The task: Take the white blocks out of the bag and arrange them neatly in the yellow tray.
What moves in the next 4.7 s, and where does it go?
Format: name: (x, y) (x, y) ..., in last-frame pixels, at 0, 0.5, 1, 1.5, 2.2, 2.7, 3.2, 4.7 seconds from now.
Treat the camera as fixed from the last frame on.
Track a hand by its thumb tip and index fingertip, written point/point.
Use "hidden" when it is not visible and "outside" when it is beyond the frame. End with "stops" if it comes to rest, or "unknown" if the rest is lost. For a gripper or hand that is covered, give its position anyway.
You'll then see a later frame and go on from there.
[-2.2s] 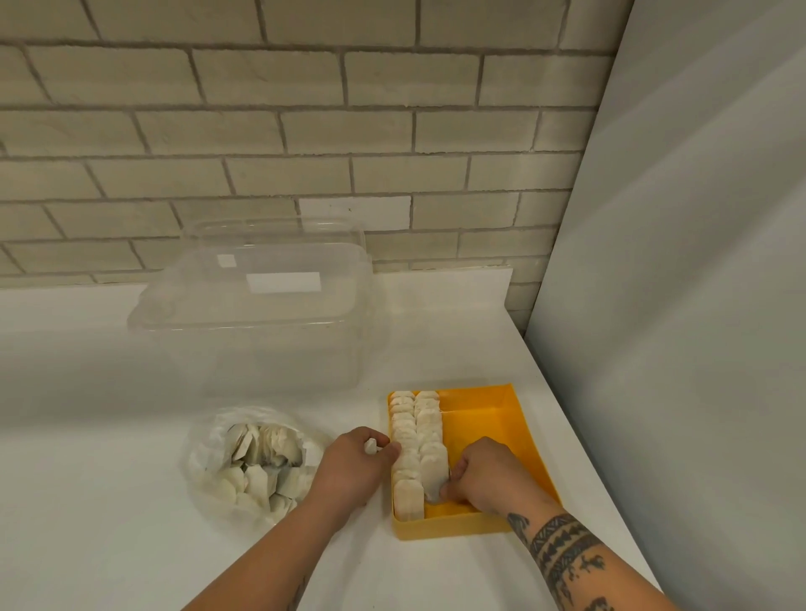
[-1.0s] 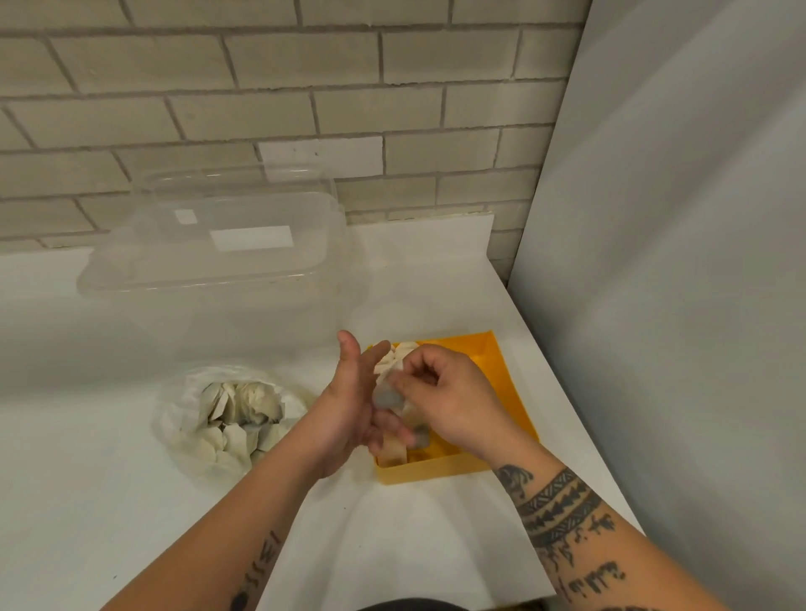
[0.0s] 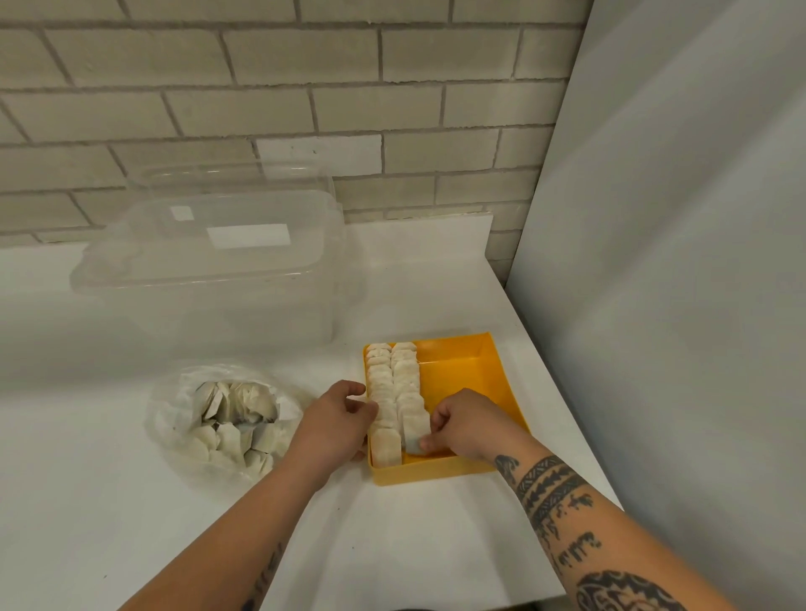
white block: hidden hidden hidden hidden (239, 411) (177, 384) (174, 387) (179, 372)
left hand: (371, 400)/(364, 386) (370, 400)/(366, 387) (371, 395)/(364, 385) (261, 354)/(270, 360) (194, 391)/(207, 392) (173, 401)/(194, 380) (176, 394)/(196, 375) (157, 331)/(220, 352)
right hand: (413, 445)/(431, 439) (405, 454)/(424, 437) (418, 430)/(431, 414) (320, 384)/(313, 382) (240, 406)/(246, 421) (208, 413)/(207, 418) (201, 417)/(210, 431) (184, 381)/(180, 372)

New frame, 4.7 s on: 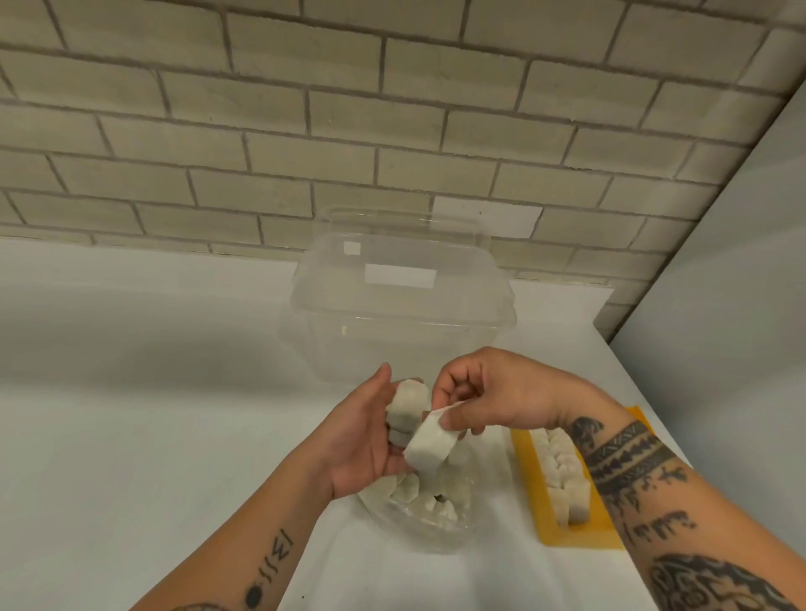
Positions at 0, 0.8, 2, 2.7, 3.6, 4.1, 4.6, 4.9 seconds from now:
white block: (432, 440) (531, 434) (610, 488) (594, 511) stops
white block: hidden hidden hidden hidden hidden (610, 402) (611, 411) (591, 424)
white block: (405, 408) (517, 456) (530, 435) (521, 450) (546, 422) (583, 392) (547, 395) (517, 406)
left hand: (396, 368)/(437, 394) (550, 441)/(547, 429) (551, 436)/(539, 424) (542, 460)/(528, 440) (539, 411)/(554, 406) (611, 398)/(597, 380) (558, 397)/(559, 383) (534, 407)/(526, 398)
right hand: (442, 422)/(437, 413) (545, 425)/(546, 425) (606, 494)/(617, 496) (590, 526)/(604, 513) (635, 460)/(633, 467) (621, 413)/(623, 420) (612, 417)/(621, 427) (596, 426)/(599, 428)

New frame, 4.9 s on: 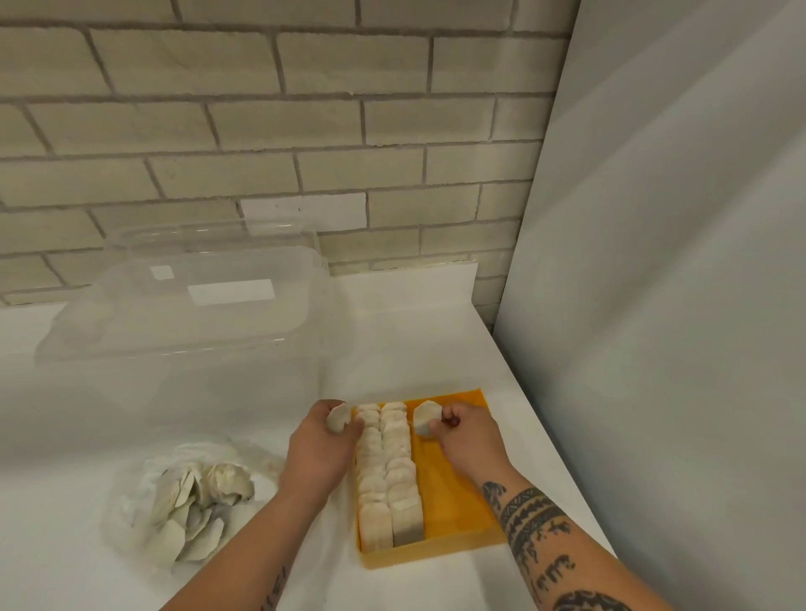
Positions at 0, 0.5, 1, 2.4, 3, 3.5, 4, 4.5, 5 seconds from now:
white block: hidden hidden hidden (429, 408) (419, 420) (419, 421) (419, 422) (418, 424) hidden
white block: (339, 417) (340, 424) (337, 419) hidden (342, 425) (323, 407) (408, 410) (436, 419) (420, 426)
left hand: (357, 414)/(350, 405) (355, 421)/(351, 412) (354, 413)/(345, 404) (361, 415)/(353, 402) (358, 421)/(356, 409) (325, 404)/(333, 398) (403, 409)/(411, 400) (357, 426)/(343, 400) (353, 431)/(350, 406)
right hand: (432, 419)/(434, 421) (418, 423)/(426, 419) (433, 415)/(436, 418) (431, 411)/(433, 414) (419, 428)/(431, 416) (428, 416)/(435, 404) (414, 420)/(414, 429) (439, 422)/(439, 426) (418, 436)/(427, 431)

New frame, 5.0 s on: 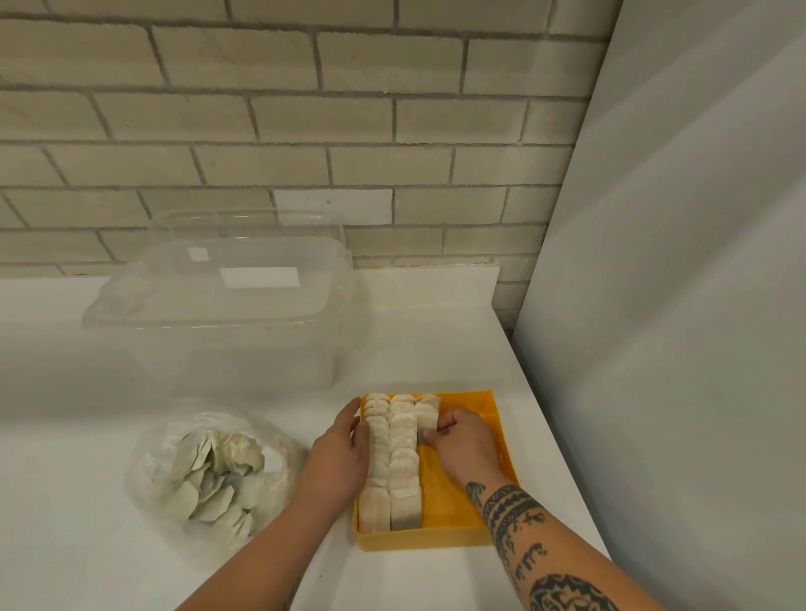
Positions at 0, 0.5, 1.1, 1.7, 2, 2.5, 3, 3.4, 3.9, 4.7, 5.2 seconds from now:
clear plastic bag of white blocks: (213, 479) (213, 479) (213, 479) (214, 487) (203, 462) (189, 495) (194, 509) stops
handful of white blocks: hidden hidden hidden hidden hidden hidden hidden (211, 469) (163, 431) (137, 434) (136, 431)
left hand: (361, 417)/(359, 393) (361, 417)/(360, 392) (289, 383)/(299, 375) (140, 418)/(155, 440) (149, 396)/(168, 404) (191, 449)/(203, 425) (171, 433)/(180, 414) (162, 446)/(187, 426) (163, 413)/(213, 421) (149, 431)/(170, 401) (147, 429)/(169, 399)
right hand: (424, 429)/(433, 425) (428, 421)/(438, 414) (354, 397)/(354, 402) (250, 421)/(246, 452) (257, 396)/(252, 411) (183, 498)/(204, 493) (218, 465)/(222, 458) (202, 480)/(220, 492) (165, 431)/(169, 415) (204, 486)/(208, 436) (180, 467)/(195, 449)

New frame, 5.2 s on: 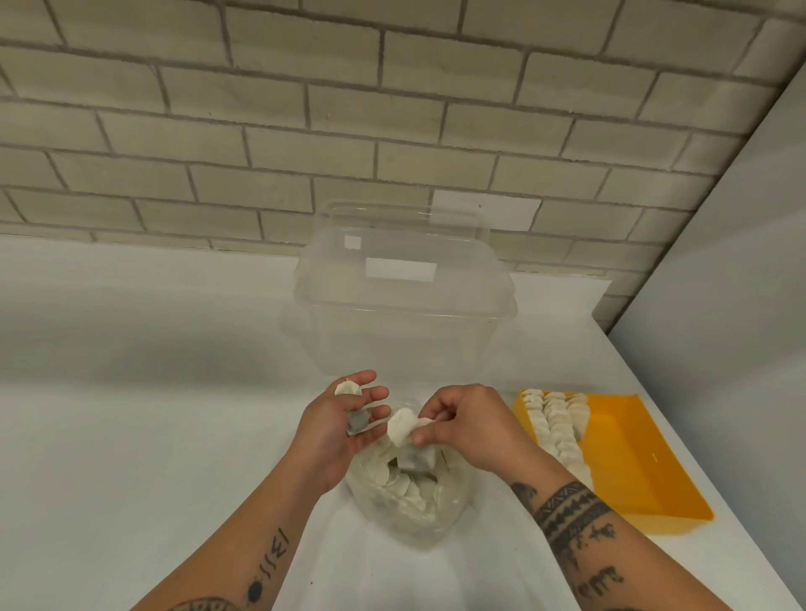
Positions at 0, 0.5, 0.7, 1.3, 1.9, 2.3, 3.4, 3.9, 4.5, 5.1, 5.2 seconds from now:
handful of white blocks: (353, 404) (396, 418) (398, 415) (368, 412) (384, 398) (477, 422) (581, 388) (564, 371) (546, 394) stops
white block: hidden hidden hidden hidden (429, 410) (491, 376) (616, 394) (657, 363) (587, 431) (579, 425) (579, 426)
left hand: (364, 404)/(376, 378) (382, 360)/(427, 384) (409, 379)/(428, 379) (378, 398)/(383, 387) (388, 390)/(392, 363) (501, 397)/(506, 400) (607, 387)/(589, 372) (578, 367)/(570, 350) (559, 391)/(550, 380) stops
right hand: (412, 441)/(421, 426) (409, 377)/(416, 382) (407, 367)/(405, 377) (393, 480)/(383, 467) (435, 408)/(428, 399) (495, 379)/(490, 369) (625, 405)/(623, 370) (652, 367)/(654, 370) (591, 429)/(588, 431) (586, 424)/(588, 418) (590, 424)/(591, 419)

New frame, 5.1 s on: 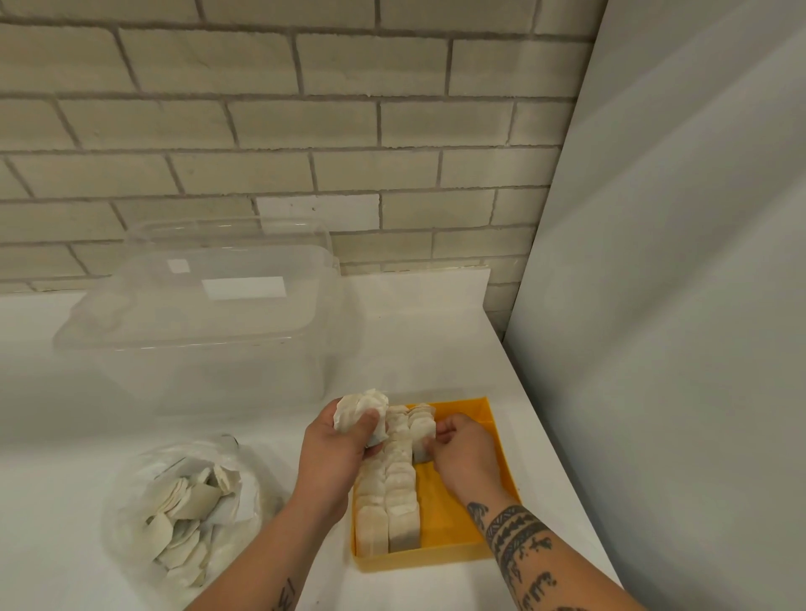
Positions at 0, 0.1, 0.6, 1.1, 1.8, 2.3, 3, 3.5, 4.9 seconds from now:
handful of white blocks: (360, 415) (360, 414) (373, 412) (376, 417) (342, 408) (344, 421) (351, 404) (373, 424) (341, 425)
white block: hidden hidden hidden (414, 422) (428, 439) (428, 453) (424, 450) (424, 450) hidden
white block: hidden hidden hidden hidden hidden hidden hidden (420, 399) (428, 460)
left hand: (373, 408)/(370, 397) (373, 408)/(370, 397) (385, 409)/(381, 395) (403, 422)/(396, 405) (359, 400)/(349, 395) (359, 428)/(351, 409) (353, 393)/(362, 392) (383, 409)/(395, 404) (358, 424)/(353, 417)
right hand: (430, 436)/(433, 429) (434, 435)/(433, 431) (423, 416)/(430, 413) (416, 435)/(418, 437) (435, 443)/(436, 442) (423, 462)/(439, 453) (426, 427)/(435, 414) (434, 383)/(431, 398) (426, 464)/(437, 460)

